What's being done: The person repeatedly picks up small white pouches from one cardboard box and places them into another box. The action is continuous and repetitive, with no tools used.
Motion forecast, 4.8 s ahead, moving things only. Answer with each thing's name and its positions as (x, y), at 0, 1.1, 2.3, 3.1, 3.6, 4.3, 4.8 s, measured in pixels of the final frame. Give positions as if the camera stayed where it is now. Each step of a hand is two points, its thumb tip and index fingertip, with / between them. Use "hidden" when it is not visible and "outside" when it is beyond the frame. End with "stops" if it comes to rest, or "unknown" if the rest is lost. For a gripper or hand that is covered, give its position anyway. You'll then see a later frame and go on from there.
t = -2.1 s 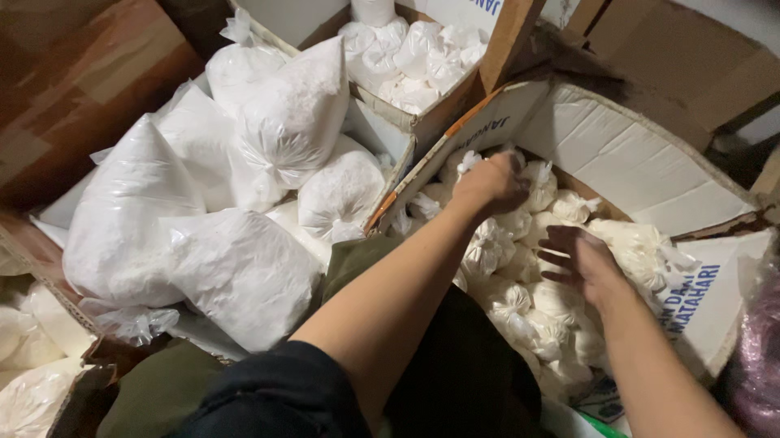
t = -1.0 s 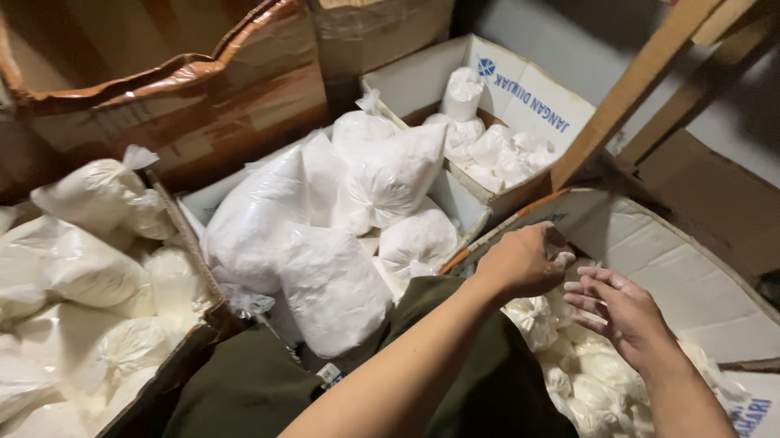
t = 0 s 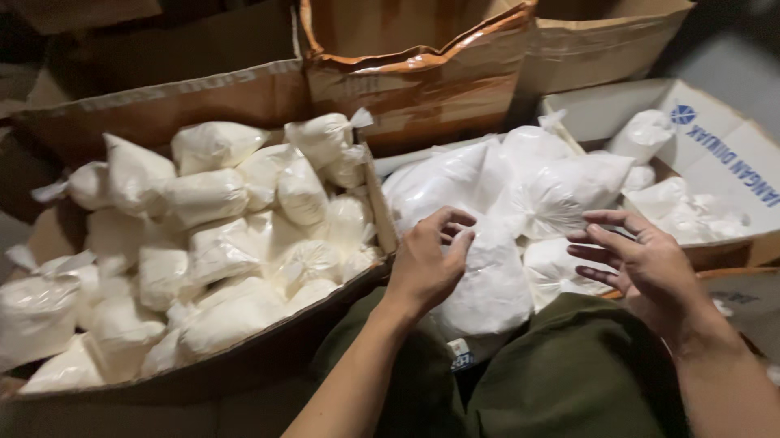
small cream powder pouch: (225, 249) (225, 249) (219, 238) (309, 250) (473, 195) (583, 229) (573, 230)
small cream powder pouch: (232, 316) (232, 316) (235, 294) (274, 296) (400, 205) (527, 239) (530, 241)
left hand: (470, 232)/(470, 223) (228, 288)/(216, 287) (225, 284)/(211, 281) (285, 288)/(254, 275) (423, 191)/(375, 167) (540, 213)/(511, 206) (548, 241)/(524, 213)
right hand: (595, 228)/(585, 221) (301, 234)/(301, 227) (220, 249)/(249, 211) (325, 260)/(337, 225) (491, 214)/(501, 188) (588, 257)/(615, 215) (572, 261)/(596, 212)

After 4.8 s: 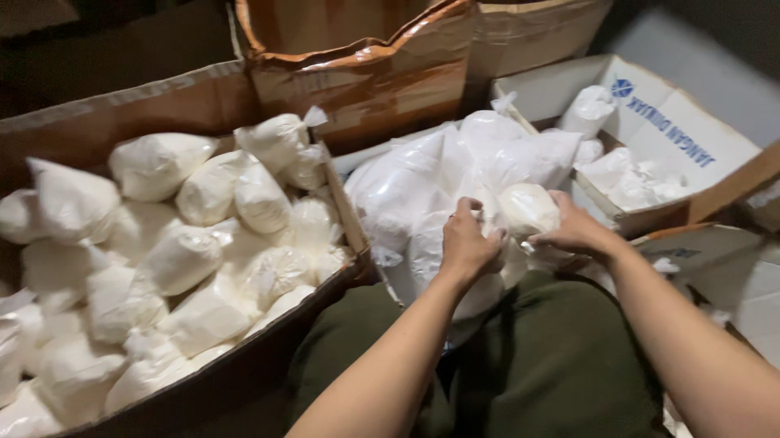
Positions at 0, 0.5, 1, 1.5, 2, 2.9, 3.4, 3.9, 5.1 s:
small cream powder pouch: (529, 212) (538, 228) stops
small knotted cream powder pouch: (279, 274) (279, 274) (254, 286) (258, 288) (281, 275) (382, 216) (517, 217) (623, 245) outside
left hand: (503, 228)/(477, 202) (298, 261)/(279, 243) (227, 339)/(190, 294) (232, 332)/(191, 289) (261, 312)/(234, 263) (387, 264)/(362, 181) (540, 259)/(506, 196) (652, 282)/(612, 213) outside
right hand: (531, 242)/(549, 191) (374, 214)/(369, 181) (259, 318)/(258, 255) (270, 288)/(259, 269) (278, 264)/(273, 245) (395, 199)/(386, 184) (519, 243)/(526, 187) (630, 254)/(635, 217) outside

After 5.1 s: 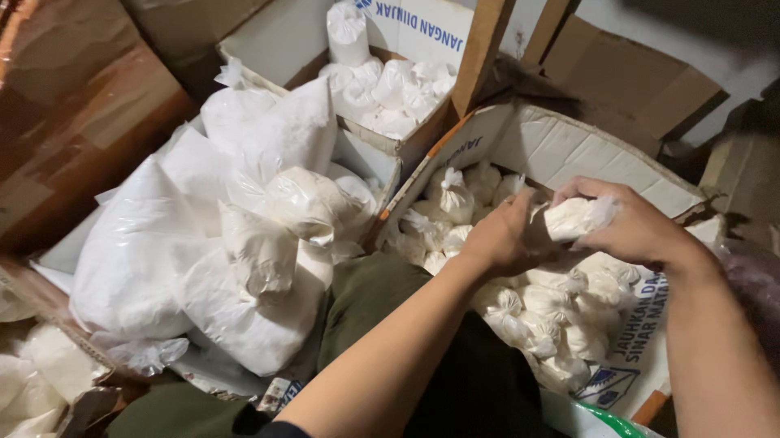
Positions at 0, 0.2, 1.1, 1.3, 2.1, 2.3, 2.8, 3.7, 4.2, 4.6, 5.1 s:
small cream powder pouch: (310, 204) (310, 204) (310, 204) (310, 204) (310, 204) (310, 204) (310, 204) (310, 204) (310, 204) (278, 200) (298, 186)
small knotted cream powder pouch: (568, 221) (564, 227) (528, 269) (526, 276) (522, 296) (525, 289) (528, 285) hidden hidden hidden hidden
left hand: (556, 257)/(535, 197) (537, 236)/(516, 203) (536, 293)/(505, 293) (519, 293)/(502, 298) (515, 309)/(500, 310) (514, 311)/(499, 312) (516, 317)/(500, 316) (530, 272)/(511, 265) (501, 214)/(486, 193) (315, 194)/(282, 179) (285, 198)/(244, 199)
right hand: (572, 243)/(555, 213) (578, 241)/(563, 224) (518, 253)/(508, 254) (515, 265)/(517, 268) (511, 289)/(514, 282) (507, 280)/(509, 280) (513, 274)/(515, 271) (511, 258)/(511, 259) (496, 216)/(493, 217) (339, 187)/(331, 175) (303, 177)/(304, 172)

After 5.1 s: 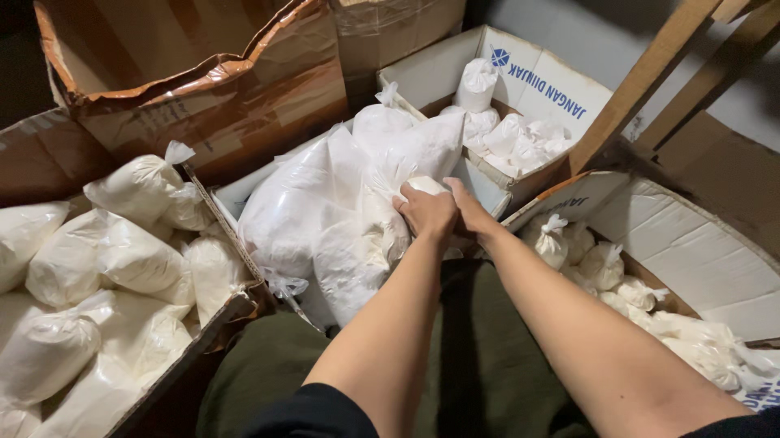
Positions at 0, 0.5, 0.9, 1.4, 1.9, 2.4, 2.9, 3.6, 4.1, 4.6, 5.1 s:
small cream powder pouch: (427, 195) (498, 204) (598, 248) (644, 323) (584, 353) hidden hidden hidden hidden hidden hidden
small cream powder pouch: (384, 234) (384, 234) (384, 234) (384, 234) (384, 234) (384, 234) (384, 234) (384, 234) (384, 234) (384, 234) (431, 250)
left hand: (442, 195)/(403, 187) (521, 197)/(470, 203) (624, 247)/(599, 235) (639, 351)/(620, 324) (598, 331)/(591, 323) (586, 336)/(576, 337) (590, 337)/(581, 338) (606, 311)/(594, 318) (613, 277)/(590, 277) (530, 213)/(526, 212) (446, 221)/(395, 211)
right hand: (448, 185)/(444, 183) (513, 230)/(519, 203) (645, 240)/(626, 228) (649, 336)/(643, 302) (584, 369)/(574, 349) (566, 385)/(557, 371) (560, 379)/(553, 370) (577, 353)/(567, 353) (593, 313)/(585, 312) (538, 246)/(528, 241) (453, 237)/(441, 235)

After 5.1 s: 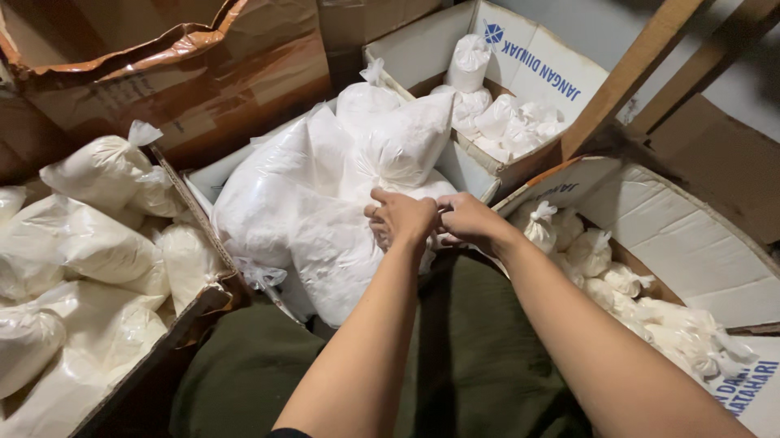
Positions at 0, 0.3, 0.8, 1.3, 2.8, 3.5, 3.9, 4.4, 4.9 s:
small cream powder pouch: (414, 237) (419, 242) (419, 241) (413, 247) (578, 205) (635, 299) (572, 335) (559, 353) hidden
left hand: (429, 207)/(377, 197) (432, 207)/(374, 200) (419, 213)/(361, 190) (411, 211)/(383, 188) (594, 166)/(583, 170) (618, 270)/(596, 281) (585, 314)/(562, 308) (575, 306)/(564, 298) (578, 310)/(568, 301)
right hand: (437, 223)/(424, 221) (428, 228)/(421, 231) (431, 238)/(415, 234) (437, 234)/(422, 234) (592, 219)/(593, 190) (647, 283)/(668, 264) (581, 312)/(580, 316) (550, 317)/(544, 326) (540, 327)/(535, 336)

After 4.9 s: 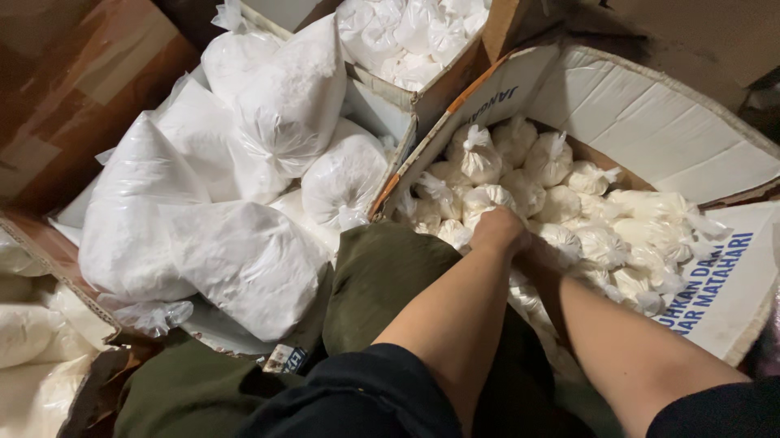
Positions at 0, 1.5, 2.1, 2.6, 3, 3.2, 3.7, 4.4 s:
left hand: (518, 237)/(508, 227) (508, 196)/(499, 201) (540, 236)/(541, 214) (542, 221)/(535, 197) (469, 220)/(472, 193) (418, 217)/(423, 194) (161, 187)/(132, 149) outside
right hand: (497, 248)/(493, 258) (500, 218)/(494, 218) (575, 219)/(573, 215) (564, 222)/(550, 203) (508, 207)/(495, 186) (463, 195)/(457, 180) (239, 158)/(239, 145) outside

